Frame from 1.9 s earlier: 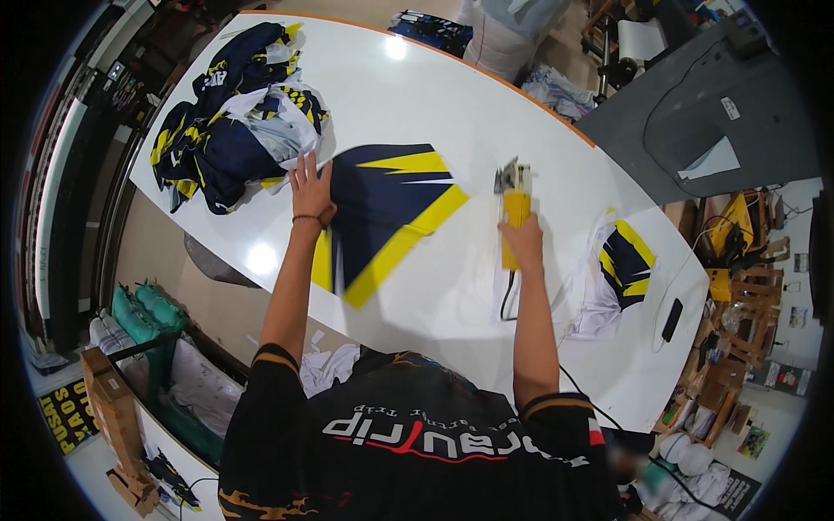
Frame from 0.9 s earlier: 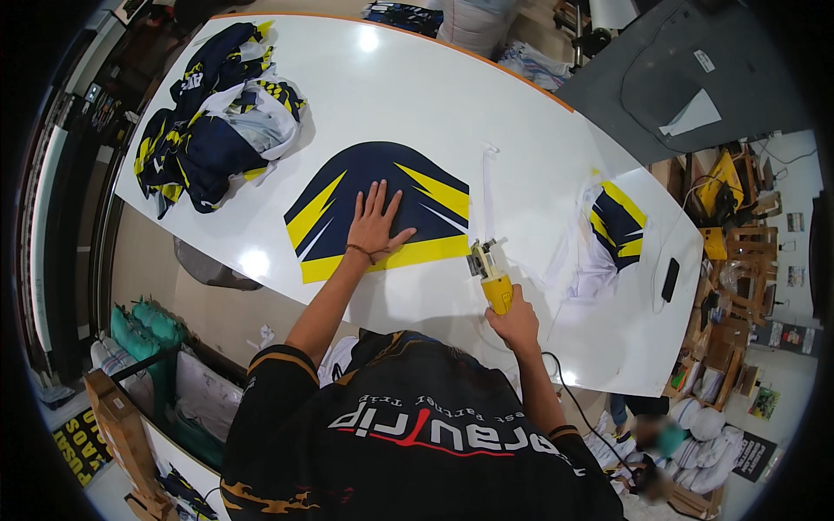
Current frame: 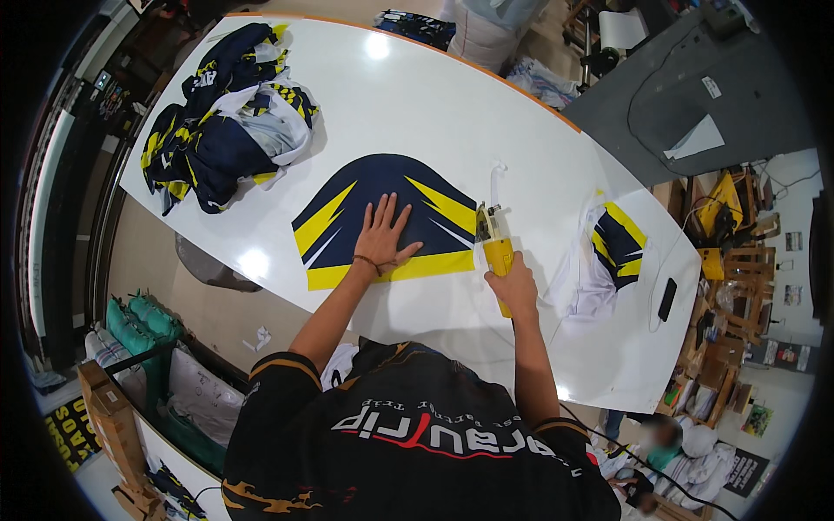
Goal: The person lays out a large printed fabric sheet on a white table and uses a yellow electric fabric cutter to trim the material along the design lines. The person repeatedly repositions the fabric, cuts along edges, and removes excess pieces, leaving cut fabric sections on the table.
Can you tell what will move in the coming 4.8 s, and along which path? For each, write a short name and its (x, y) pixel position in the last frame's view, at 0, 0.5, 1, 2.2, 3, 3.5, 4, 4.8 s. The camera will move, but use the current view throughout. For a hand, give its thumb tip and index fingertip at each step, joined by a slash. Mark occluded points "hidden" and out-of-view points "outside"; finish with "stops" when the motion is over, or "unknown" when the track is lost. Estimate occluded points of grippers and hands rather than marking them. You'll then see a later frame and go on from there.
yellow electric fabric cutter: (496, 247) (507, 220) (567, 308) (599, 327) (611, 353) (609, 362) (598, 360) (617, 346)
navy and yellow sleeve panel: (386, 221) (377, 222) (319, 209) hidden hidden hidden hidden hidden
thin white fabric strip: (495, 195) (495, 195) (495, 195) (495, 195) (495, 195) (495, 195) (495, 195) (554, 303)
left hand: (420, 245)/(407, 205) (416, 240)/(394, 201) (284, 192)/(285, 184) (296, 161)/(279, 144) (404, 257)/(373, 234) (455, 263)/(422, 234) (473, 239)/(452, 202) (445, 301)/(448, 296)
right hand: (489, 276)/(511, 263) (497, 241)/(509, 231) (564, 315)/(565, 310) (581, 344)/(583, 342) (612, 355)/(609, 353) (619, 350)/(611, 347) (607, 354)/(596, 352) (632, 336)/(636, 337)

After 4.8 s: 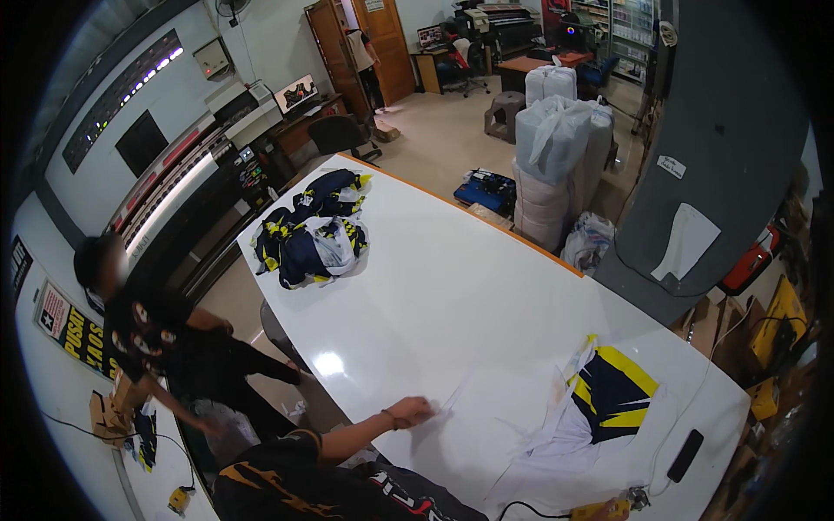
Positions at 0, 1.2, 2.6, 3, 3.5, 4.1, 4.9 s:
left hand: (427, 418)/(433, 415) (372, 455)/(372, 451) (345, 361)/(343, 353) (368, 339)/(344, 331) (358, 342)/(334, 335) unknown
right hand: (615, 495)/(626, 498) (438, 419)/(452, 401) (446, 402)/(464, 396) (487, 435)/(503, 437) (520, 459)/(531, 468) (523, 460)/(538, 467) (519, 458)/(540, 464)

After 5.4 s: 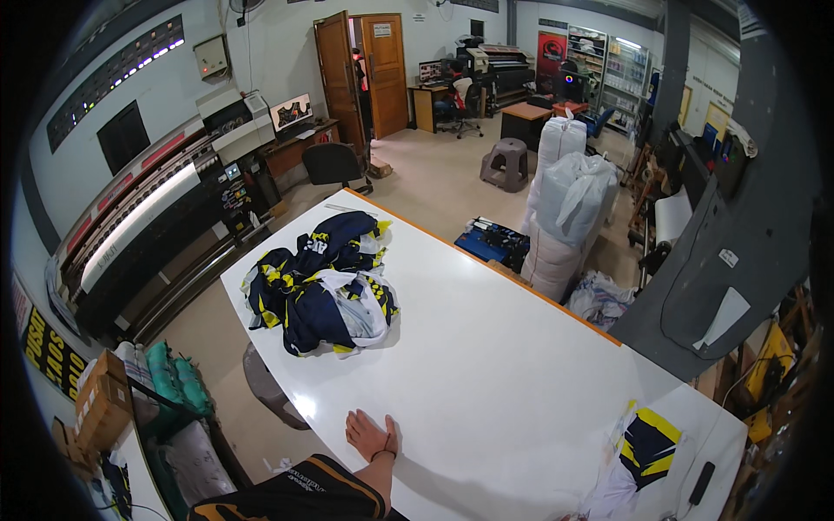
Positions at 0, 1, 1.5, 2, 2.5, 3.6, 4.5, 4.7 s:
navy and yellow sleeve panel printed on white fabric: (641, 453) (641, 453) (541, 493) (463, 475) (529, 439) (498, 441) (512, 454) (497, 452)
left hand: (388, 419)/(357, 412) (393, 405)/(376, 391) (499, 484)/(499, 459) (411, 448)/(406, 435) (527, 398)/(531, 377) (431, 443)/(435, 437) (453, 499)/(467, 494) (347, 478)/(352, 468)
right hand: (564, 517)/(582, 520) (560, 516)/(565, 515) (539, 503)/(543, 499) (520, 460)/(528, 449) (601, 476)/(597, 480) (493, 520)/(506, 509) outside/(460, 512) (523, 484)/(532, 480)

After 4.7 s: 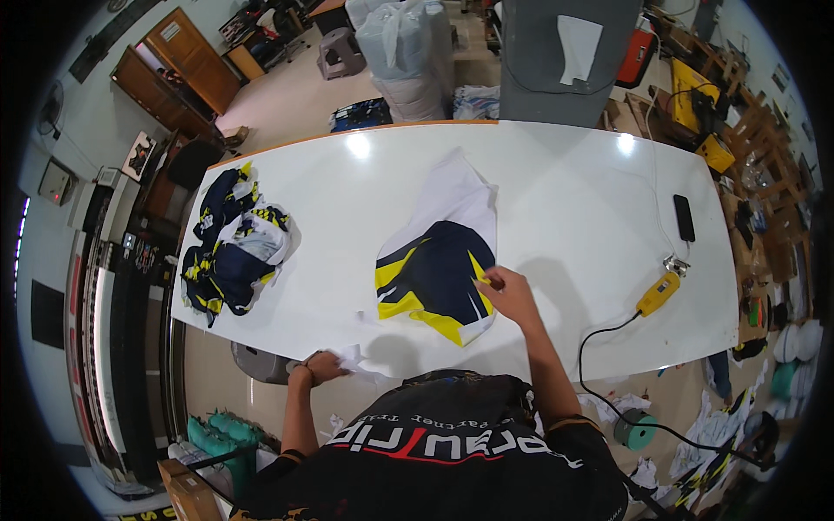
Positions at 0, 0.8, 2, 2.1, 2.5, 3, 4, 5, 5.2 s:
yellow electric fabric cutter: (661, 289) (661, 289) (661, 289) (661, 289) (661, 289) (661, 289) (661, 289) (644, 296) (621, 312)
navy and yellow sleeve panel printed on white fabric: (437, 271) (444, 273) (467, 236) (476, 232) (504, 115) (480, 209) (476, 246) (465, 274) (466, 273)
left hand: (347, 381)/(347, 371) (373, 359)/(377, 350) (281, 193)/(300, 189) (315, 182)/(336, 185) (290, 114)/(315, 105) (368, 256)/(378, 262) (329, 303)/(336, 303) (474, 362)/(479, 328) (450, 349)/(447, 318)
right hand: (476, 285)/(485, 278) (523, 272)/(522, 273) (622, 187)/(610, 176) (592, 190)/(582, 182) (628, 146)/(623, 129) (555, 256)/(551, 249) (560, 301)/(564, 297) (630, 308)/(650, 314) (606, 332)/(627, 330)

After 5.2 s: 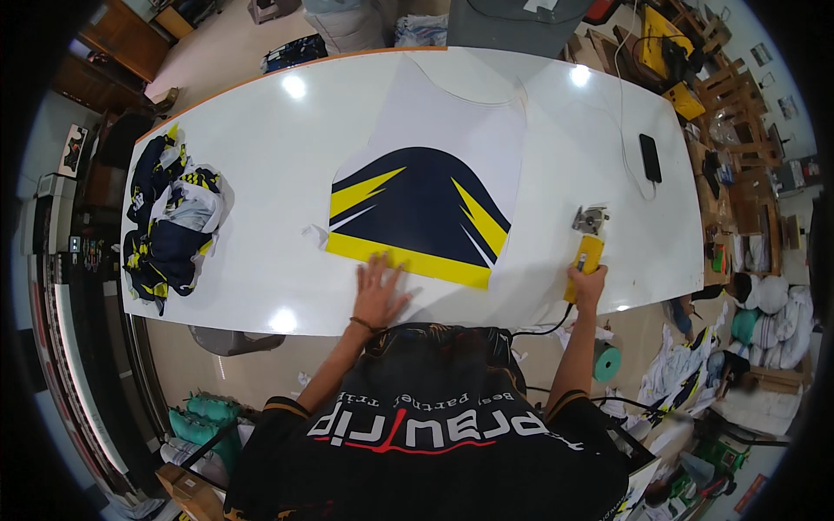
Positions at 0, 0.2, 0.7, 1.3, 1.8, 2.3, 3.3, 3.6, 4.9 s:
yellow electric fabric cutter: (588, 250) (559, 283) (512, 341) (500, 327) (498, 319) (497, 308) (509, 272) (517, 254) (524, 219)
left hand: (408, 296)/(400, 263) (354, 276)/(338, 249) (334, 270)/(317, 245) stops
right hand: (571, 269)/(592, 267) (544, 309)/(568, 297) (501, 367)/(527, 345) (493, 359)/(521, 336) (492, 351)/(520, 332) (494, 340)/(522, 323) (505, 306)/(532, 293) (514, 285)/(542, 272) (536, 252)/(548, 225)

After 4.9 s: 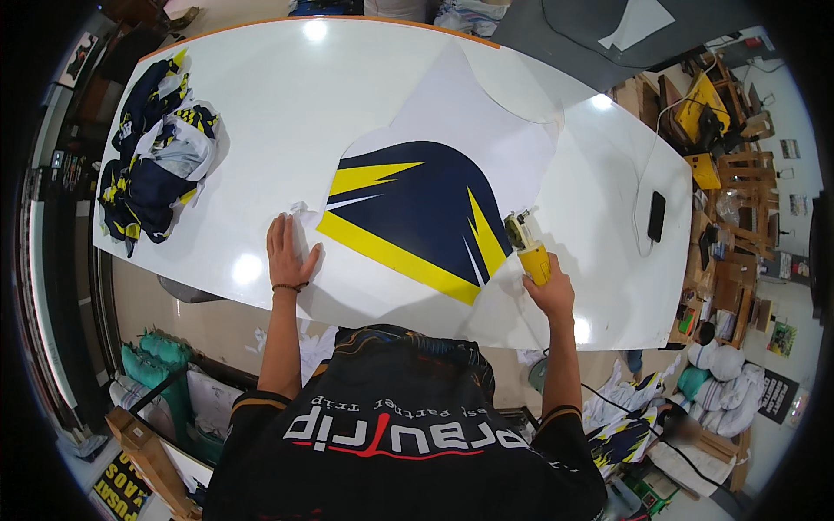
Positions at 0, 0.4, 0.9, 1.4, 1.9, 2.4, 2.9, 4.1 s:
yellow electric fabric cutter: (532, 255) (525, 223) (513, 179) (491, 150) (458, 133) (420, 134) (375, 141) (551, 376)
navy and yellow sleeve panel printed on white fabric: (417, 212) (417, 212) (417, 212) (417, 212) (417, 212) (417, 212) (417, 212) (456, 244)
left hand: (316, 247)/(290, 218) (316, 249)/(289, 218) (318, 253)/(289, 222) (310, 253)/(279, 228) (277, 249)/(254, 239) (282, 250)/(259, 238) (285, 246)/(262, 235) (464, 287)/(479, 230)
right hand: (527, 278)/(545, 255) (524, 248)/(541, 225) (521, 204)/(529, 176) (506, 168)/(502, 137) (478, 143)/(462, 116) (443, 142)/(423, 116) (398, 149)/(388, 124) (538, 364)/(550, 359)

